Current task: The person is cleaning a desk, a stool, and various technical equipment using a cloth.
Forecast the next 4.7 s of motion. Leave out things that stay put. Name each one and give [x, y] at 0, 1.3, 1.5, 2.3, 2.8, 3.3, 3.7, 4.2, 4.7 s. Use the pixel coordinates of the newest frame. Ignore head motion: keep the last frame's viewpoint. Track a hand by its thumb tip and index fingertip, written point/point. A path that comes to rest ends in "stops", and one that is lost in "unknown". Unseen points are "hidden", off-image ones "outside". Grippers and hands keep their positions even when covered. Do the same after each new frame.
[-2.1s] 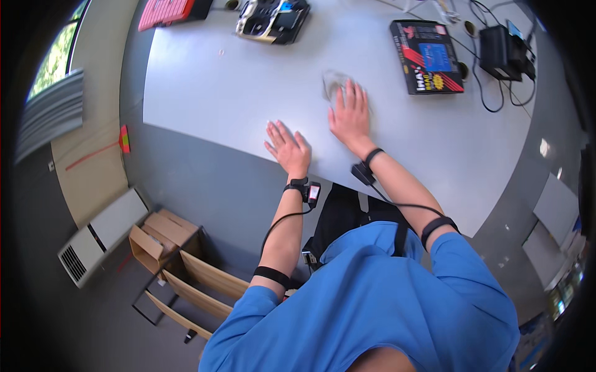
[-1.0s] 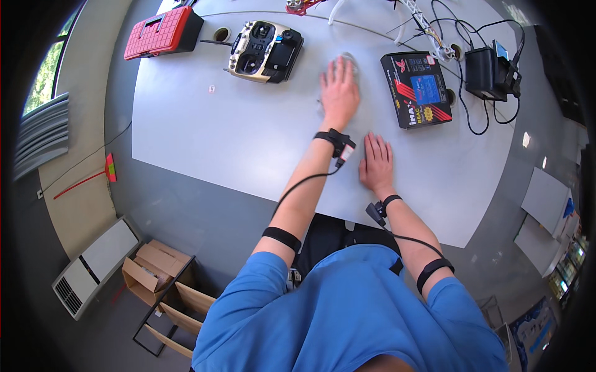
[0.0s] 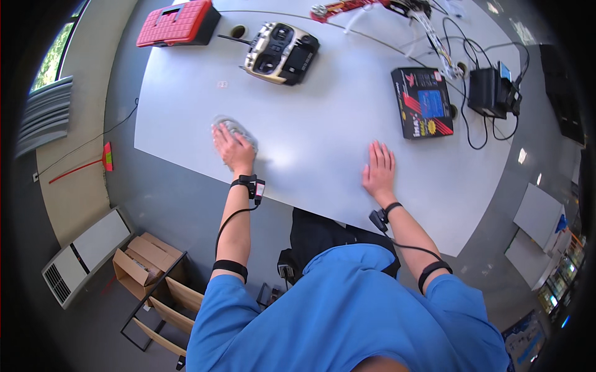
grey cleaning cloth: [236, 134] [261, 112] [271, 60] [316, 55] [238, 127] [243, 159] [227, 107] [215, 81] [224, 140]
silver and black radio controller: [281, 54] [332, 135] [363, 175] [367, 182] [294, 111] [296, 61] stops
left hand: [237, 134]/[221, 123] [266, 118]/[256, 98] [277, 64]/[269, 47] [325, 60]/[319, 43] [243, 132]/[229, 118] [251, 165]/[235, 150] [235, 112]/[225, 94] [219, 82]/[208, 71] [232, 148]/[216, 133]
right hand: [368, 169]/[372, 147] [319, 141]/[352, 106] [348, 182]/[388, 157] [356, 187]/[394, 166] [282, 109]/[317, 83] [268, 126]/[266, 104] [281, 156]/[270, 135] [284, 158]/[274, 138] [276, 151]/[264, 133]

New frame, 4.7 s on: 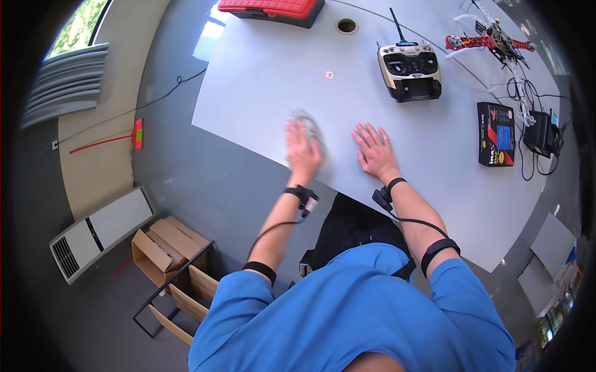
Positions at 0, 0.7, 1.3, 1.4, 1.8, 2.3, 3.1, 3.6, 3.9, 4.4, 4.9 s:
grey cleaning cloth: [306, 131] [254, 108] [250, 92] [280, 87] [310, 58] [249, 40] [302, 77] [306, 87] [308, 115] [295, 65] [260, 62]
red toolbox: [271, 9] [271, 9] [271, 9] [271, 9] [271, 9] [271, 9] [271, 9] [271, 9] [283, 5] [281, 43] [271, 57]
left hand: [313, 141]/[300, 121] [254, 108]/[243, 93] [260, 104]/[250, 85] [287, 100]/[282, 78] [315, 67]/[316, 48] [259, 48]/[246, 35] [304, 91]/[304, 69] [267, 9]/[259, 3] outside [264, 37]/[251, 24] [240, 67]/[232, 54]
right hand: [361, 152]/[354, 131] [375, 157]/[370, 134] [329, 138]/[340, 119] [314, 131]/[327, 113] [309, 136]/[327, 118] unknown

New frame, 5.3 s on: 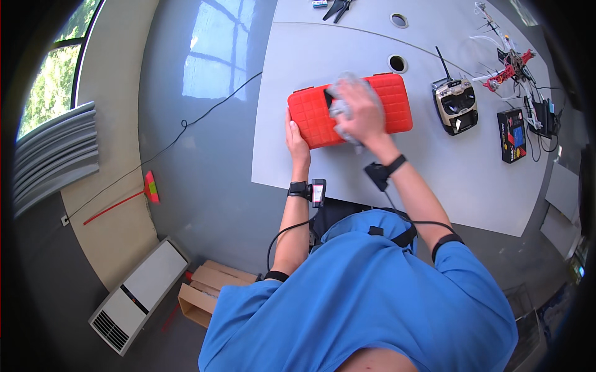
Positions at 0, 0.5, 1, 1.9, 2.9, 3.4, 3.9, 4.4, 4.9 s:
grey cleaning cloth: [348, 106] [352, 110] [315, 116] [399, 132] [388, 157] [396, 229] [418, 227] [298, 208] [420, 226]
red toolbox: [349, 111] [351, 111] [351, 108] [358, 61] [353, 142] [348, 186] hidden hidden hidden
left hand: [291, 119]/[286, 105] [287, 136]/[299, 127] [301, 142]/[304, 141] [330, 82]/[337, 79] [312, 184]/[307, 167] [314, 165]/[302, 168] [332, 140]/[321, 126] [324, 156]/[319, 142] [329, 146]/[318, 135]
right hand: [343, 111]/[340, 87] [353, 119]/[348, 96] [311, 135]/[302, 117] [388, 142]/[389, 127] [373, 139]/[384, 127] [400, 215]/[413, 219] [422, 223]/[428, 236] [273, 192]/[276, 192] [426, 218]/[435, 218]

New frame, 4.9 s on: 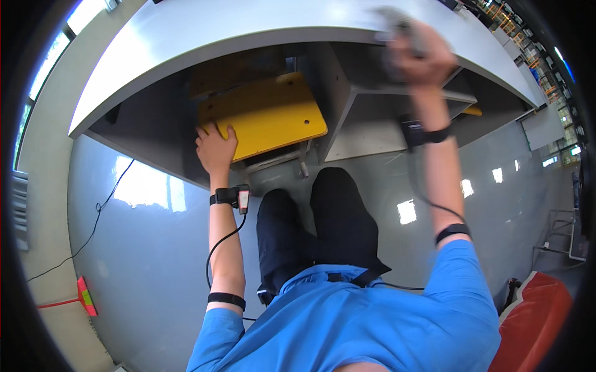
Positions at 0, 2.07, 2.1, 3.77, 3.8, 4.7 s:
grey cleaning cloth: [400, 40] [184, 146] [199, 135] [264, 122] stops
left hand: [229, 128]/[211, 121] [248, 228]/[249, 227] [245, 224]/[246, 222] [308, 175]/[308, 136] [336, 190]/[341, 145] [364, 226]/[391, 195]
right hand: [395, 29]/[403, 19] [189, 150]/[196, 132] [200, 136]/[207, 120] [318, 114]/[311, 108] [319, 114]/[311, 108] [312, 103]/[308, 99]

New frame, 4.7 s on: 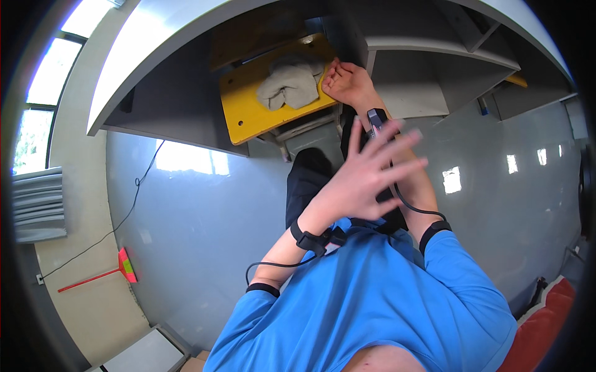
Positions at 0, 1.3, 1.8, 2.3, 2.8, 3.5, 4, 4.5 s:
grey cleaning cloth: [290, 85] [290, 85] [290, 85] [276, 90] [282, 94] [248, 97] [263, 94] [263, 94]
left hand: [393, 196]/[421, 165] [428, 196]/[428, 185] [252, 116]/[238, 106] [211, 114]/[224, 86] [204, 118]/[218, 87] [222, 103]/[219, 103] [236, 100]/[227, 102] [345, 141]/[361, 110]
right hand: [340, 64]/[335, 60] [339, 58]/[325, 53] [341, 65]/[331, 62] [279, 68]/[277, 54] [286, 100]/[283, 82] [240, 105]/[239, 84] [338, 52]/[319, 48] [339, 57]/[321, 50]

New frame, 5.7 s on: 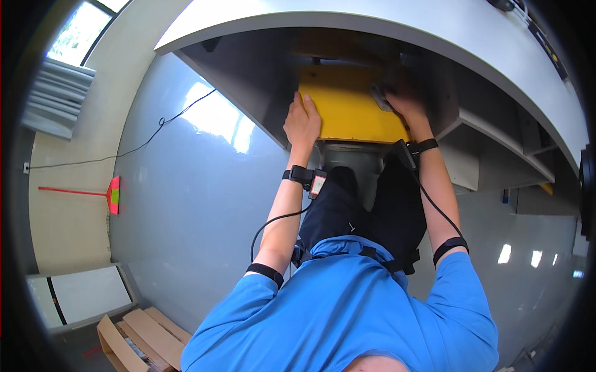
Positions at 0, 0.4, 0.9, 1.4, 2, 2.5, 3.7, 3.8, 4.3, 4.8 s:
grey cleaning cloth: [388, 96] [312, 91] [387, 109] [341, 114] [384, 108] [364, 113] [386, 115] [370, 123] [374, 117] [372, 130]
left hand: [307, 98]/[294, 93] [294, 95]/[291, 89] [259, 100]/[286, 81] [255, 95]/[287, 70] [282, 100]/[302, 72] [281, 96]/[306, 76] [309, 89]/[303, 81] [309, 90]/[304, 84] [316, 96]/[301, 82] [310, 101]/[297, 86]
right hand: [381, 84]/[388, 69] [299, 99]/[301, 79] [381, 101]/[391, 84] [326, 124]/[328, 98] [373, 102]/[382, 85] [314, 171]/[290, 166] [381, 109]/[396, 90] [363, 117]/[377, 98] [368, 113]/[375, 97] [371, 130]/[375, 109]

